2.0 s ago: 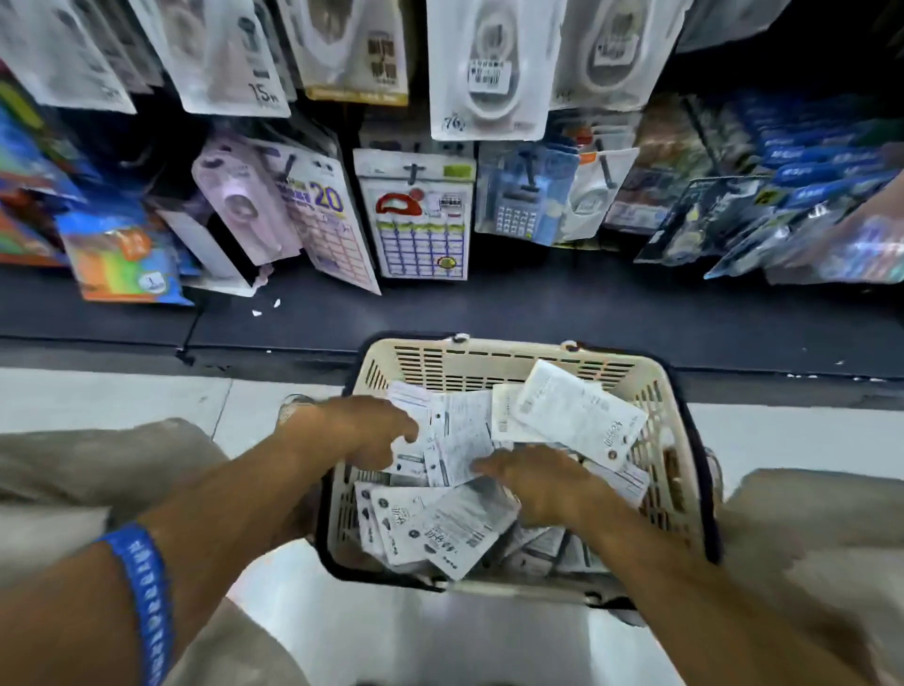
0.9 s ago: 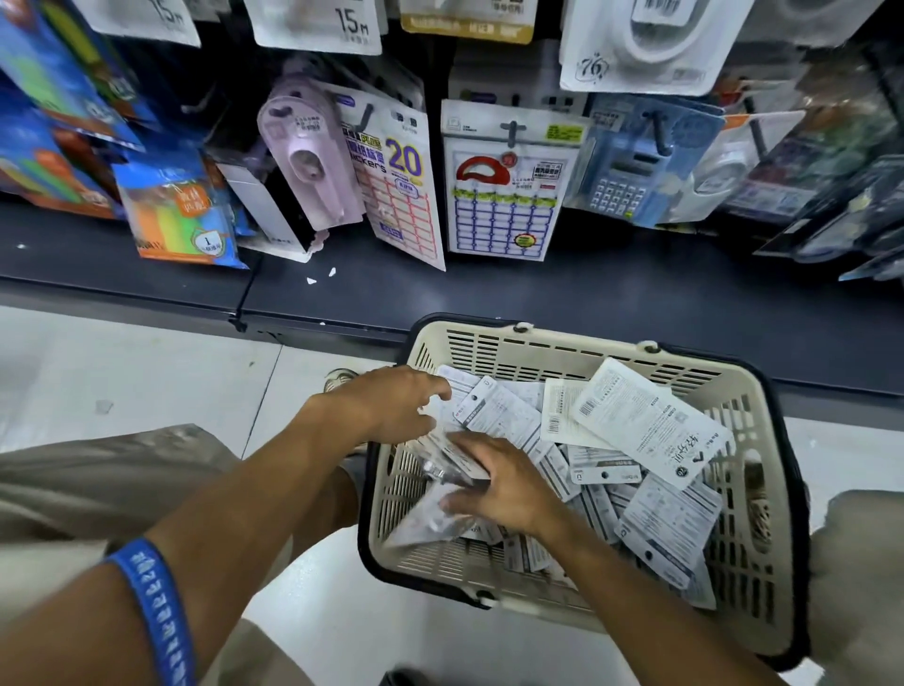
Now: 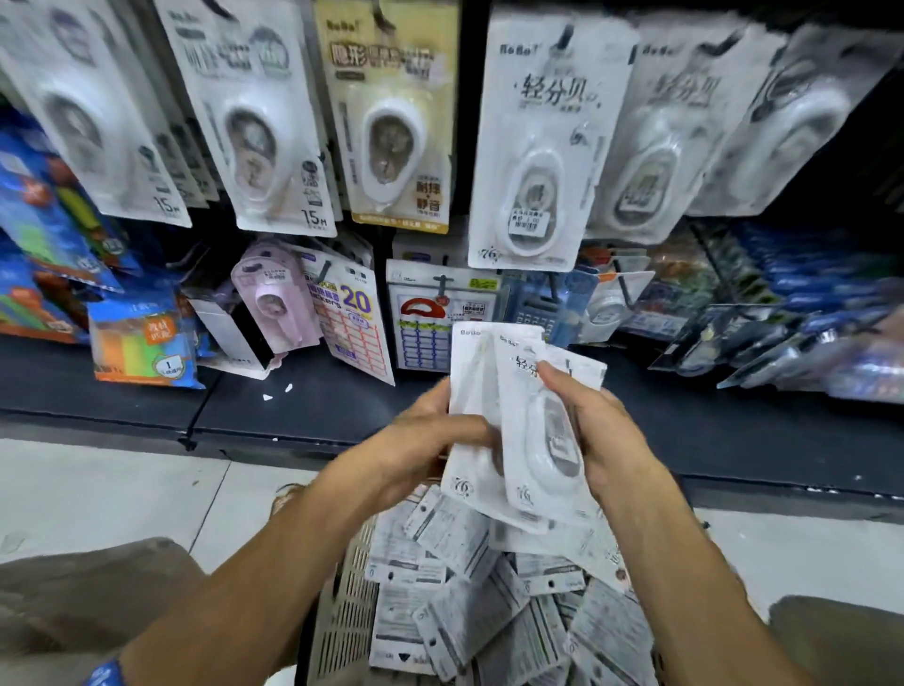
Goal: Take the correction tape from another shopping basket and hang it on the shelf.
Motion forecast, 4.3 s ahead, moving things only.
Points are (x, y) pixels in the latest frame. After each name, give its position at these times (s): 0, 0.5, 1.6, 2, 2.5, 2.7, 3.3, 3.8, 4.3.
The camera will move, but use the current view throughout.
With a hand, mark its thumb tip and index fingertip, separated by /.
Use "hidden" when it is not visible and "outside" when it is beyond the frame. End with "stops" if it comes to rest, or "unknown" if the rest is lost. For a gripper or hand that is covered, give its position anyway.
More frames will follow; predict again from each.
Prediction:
white BoBo correction tape pack: (551, 431) (769, 443) (675, 112) (747, 175) hidden hidden hidden hidden hidden
white BoBo correction tape pack: (487, 424) (689, 303) outside outside (749, 90) (759, 135) (741, 115) (691, 125) (662, 111)
white BoBo correction tape pack: hidden hidden hidden hidden (580, 42) (557, 143) (555, 48) (537, 161) (529, 176)
left hand: (508, 440)/(505, 391) (671, 310)/(628, 217) (688, 44)/outside outside (744, 112)/(627, 82) (574, 132)/(548, 85) (677, 169)/(660, 109) (580, 216)/(597, 123) (578, 246)/(596, 161)
right hand: (531, 372)/(526, 378) (712, 350)/(685, 383) (747, 60)/(697, 80) (771, 140)/(823, 106) (693, 151)/(762, 65) (752, 164)/(757, 126) (669, 152)/(734, 84) (669, 145)/(705, 64) (633, 232)/(617, 135)

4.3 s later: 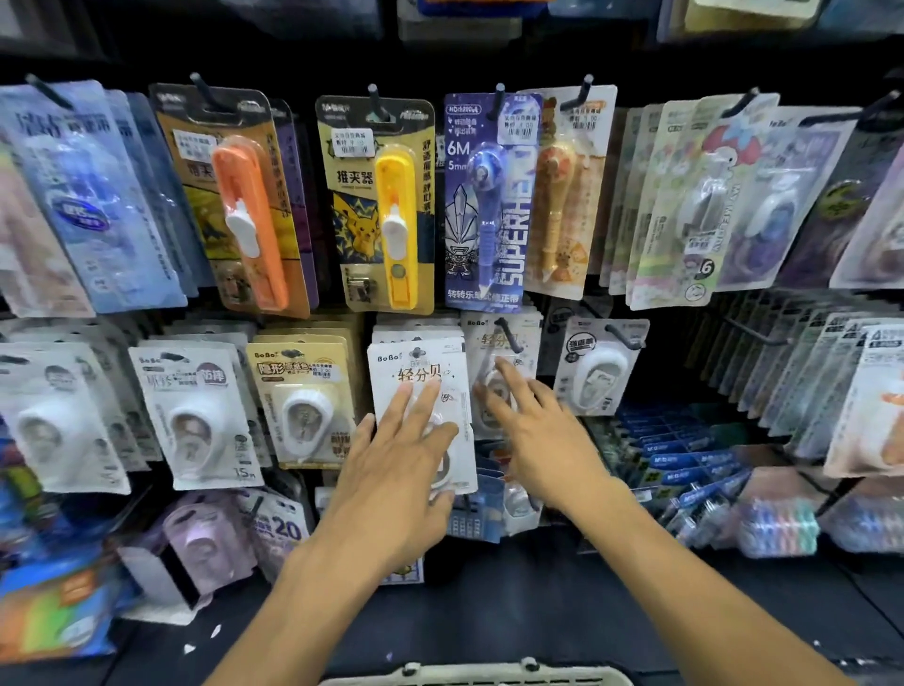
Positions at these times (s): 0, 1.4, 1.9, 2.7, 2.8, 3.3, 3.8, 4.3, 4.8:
white correction tape pack with round logo: hidden hidden hidden hidden hidden hidden outside (504, 650) (460, 613)
left hand: (456, 478)/(461, 410) outside outside outside outside outside outside outside/(421, 661) (444, 680)/(434, 646)
right hand: (514, 444)/(484, 376) outside outside outside outside outside outside outside/(507, 673) (515, 643)/(513, 638)

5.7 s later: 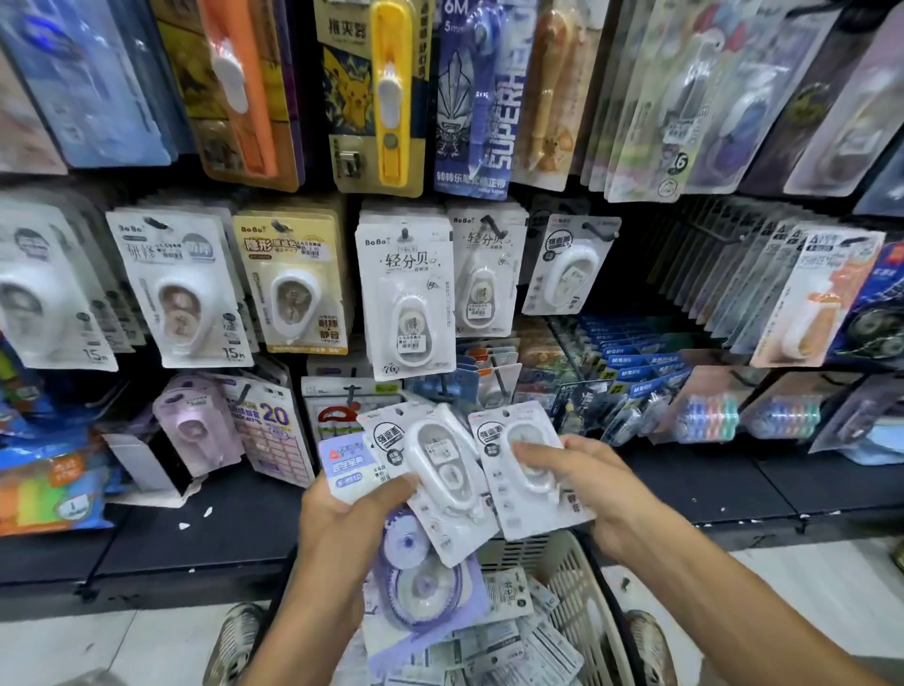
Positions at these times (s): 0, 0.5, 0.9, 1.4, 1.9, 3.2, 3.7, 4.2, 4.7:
white correction tape pack with round logo: (528, 470) (616, 286) (574, 273) (574, 273) (574, 273) hidden hidden hidden hidden
white correction tape pack with round logo: hidden (543, 481) (543, 481) (508, 477) (504, 466) (612, 282) (590, 273) (570, 265) hidden
white correction tape pack with round logo: (438, 477) (464, 446) (464, 427) (457, 510) (478, 474) (531, 296) (602, 284) (640, 300) (629, 294)
purple 30m correction tape pack: (403, 559) (413, 519) (409, 491) (411, 557) (429, 517) (462, 360) (462, 362) (465, 358) (470, 361)
left hand: (413, 479)/(404, 452) (430, 459)/(421, 423) (428, 427)/(423, 406) (432, 522)/(433, 502) (461, 501)/(458, 469) (495, 315)/(483, 273) (483, 309)/(464, 283) (483, 306)/(458, 274) (487, 313)/(472, 280)
right hand: (512, 440)/(525, 447) (637, 281)/(629, 279) (615, 342)/(639, 336) (552, 499)/(514, 470) (507, 481)/(513, 474) (625, 298)/(653, 293) (604, 295)/(620, 289) (647, 293)/(666, 306) (650, 297)/(659, 300)

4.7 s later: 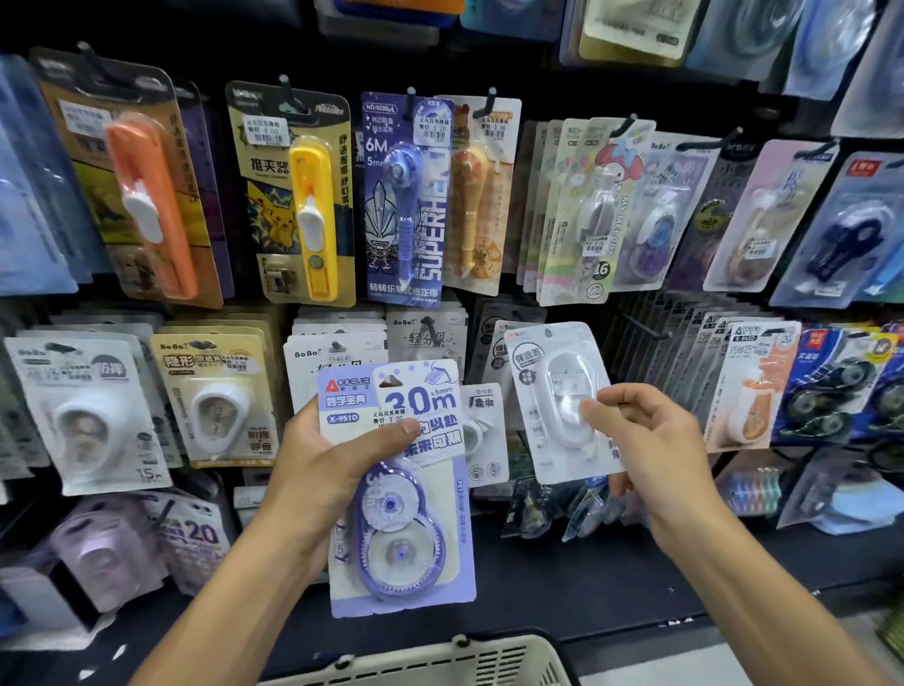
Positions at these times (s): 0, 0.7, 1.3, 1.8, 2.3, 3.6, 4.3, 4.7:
white correction tape pack with round logo: (564, 402) (563, 405) (529, 378) (529, 378) hidden hidden hidden hidden
white correction tape pack with round logo: (480, 436) (479, 429) (496, 448) (533, 503) (560, 402) (522, 377) stops
purple 30m correction tape pack: (395, 489) (393, 487) (410, 497) (406, 536) (373, 466) (664, 412) (626, 381) hidden
left hand: (413, 435)/(399, 398) (406, 433)/(386, 394) (419, 447)/(414, 405) (454, 505)/(453, 459) (385, 410)/(372, 387) (392, 448)/(370, 388) (391, 462)/(371, 397) outside
right hand: (587, 399)/(596, 404) (582, 404)/(592, 398) (497, 477)/(492, 453) (526, 528)/(509, 498) (571, 412)/(539, 450) (686, 416)/(689, 413) (651, 470)/(671, 459) outside

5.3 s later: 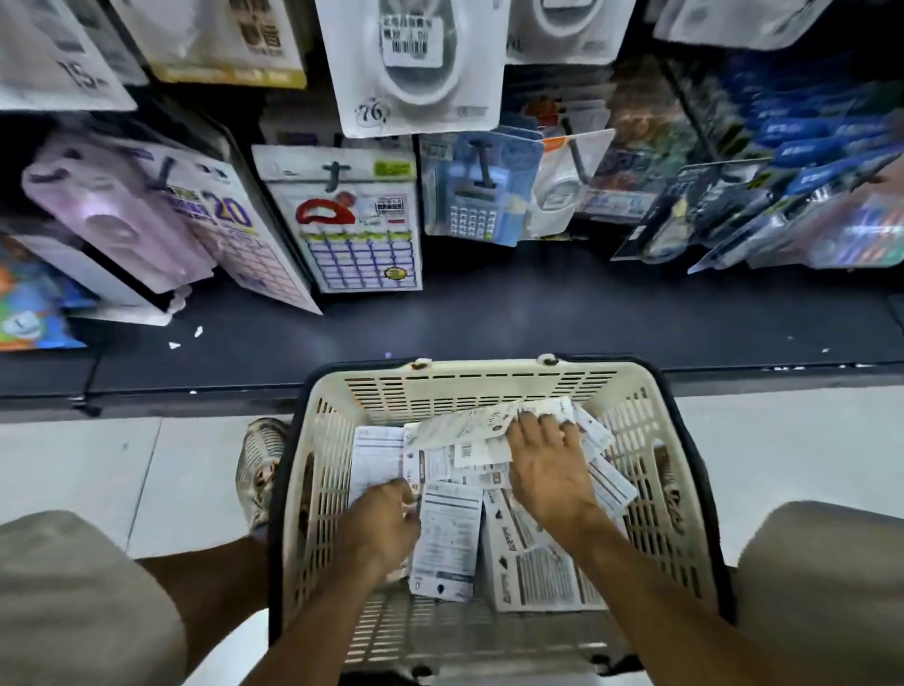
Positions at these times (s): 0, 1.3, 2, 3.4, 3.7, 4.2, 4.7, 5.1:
white correction tape pack with round logo: hidden hidden (467, 332) (712, 185) outside outside outside outside
white BoBo correction tape pack: (463, 426) (455, 432) (418, 334) (607, 97) outside outside outside outside
white BoBo correction tape pack: (530, 421) (540, 423) (463, 452) (529, 390) (487, 218) (438, 220) (445, 238) (496, 294)
left hand: (414, 510)/(414, 504) (400, 487)/(403, 481) (509, 492)/(495, 462) (721, 184)/(619, 102) unknown
right hand: (521, 470)/(503, 422) (502, 455)/(466, 416) (467, 415)/(458, 374) (835, 206)/(816, 126) outside outside outside outside

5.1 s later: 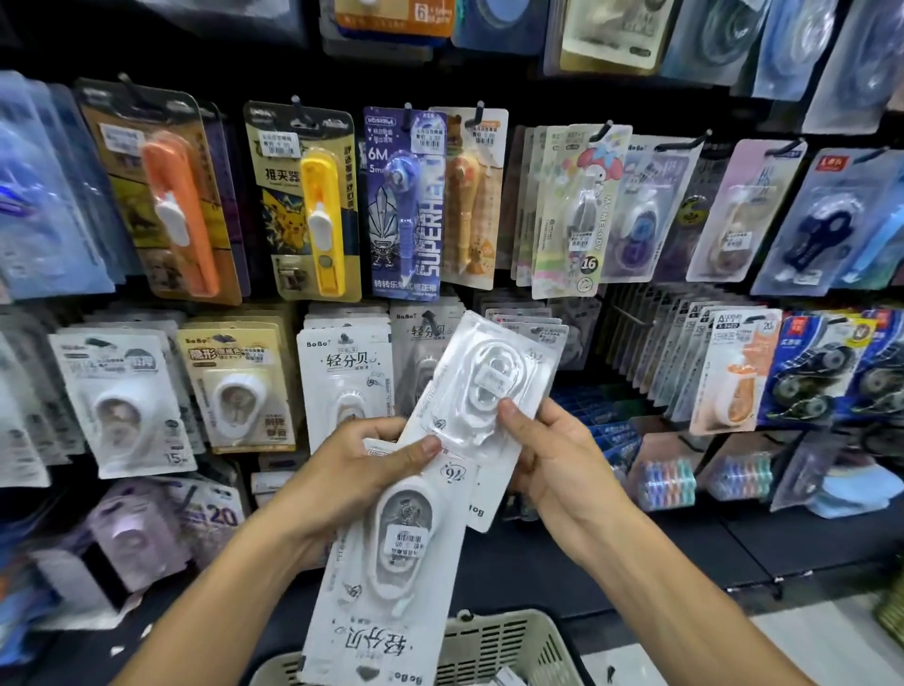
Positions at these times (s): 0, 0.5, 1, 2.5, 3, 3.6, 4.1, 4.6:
white BoBo correction tape pack: (477, 410) (472, 520) (480, 407) (456, 401) (456, 396) (447, 370) stops
white BoBo correction tape pack: (388, 563) (321, 560) (347, 461) (355, 399) (364, 399) (350, 385) stops
left hand: (441, 451)/(447, 445) (412, 477)/(407, 489) (288, 344)/(304, 347) (374, 434)/(369, 406) (367, 473)/(355, 399) outside/(381, 677) outside outside
right hand: (494, 415)/(482, 396) (501, 480)/(521, 489) (512, 433)/(530, 451) (442, 424)/(449, 404) (444, 428)/(448, 426) (482, 644)/(481, 648) outside outside

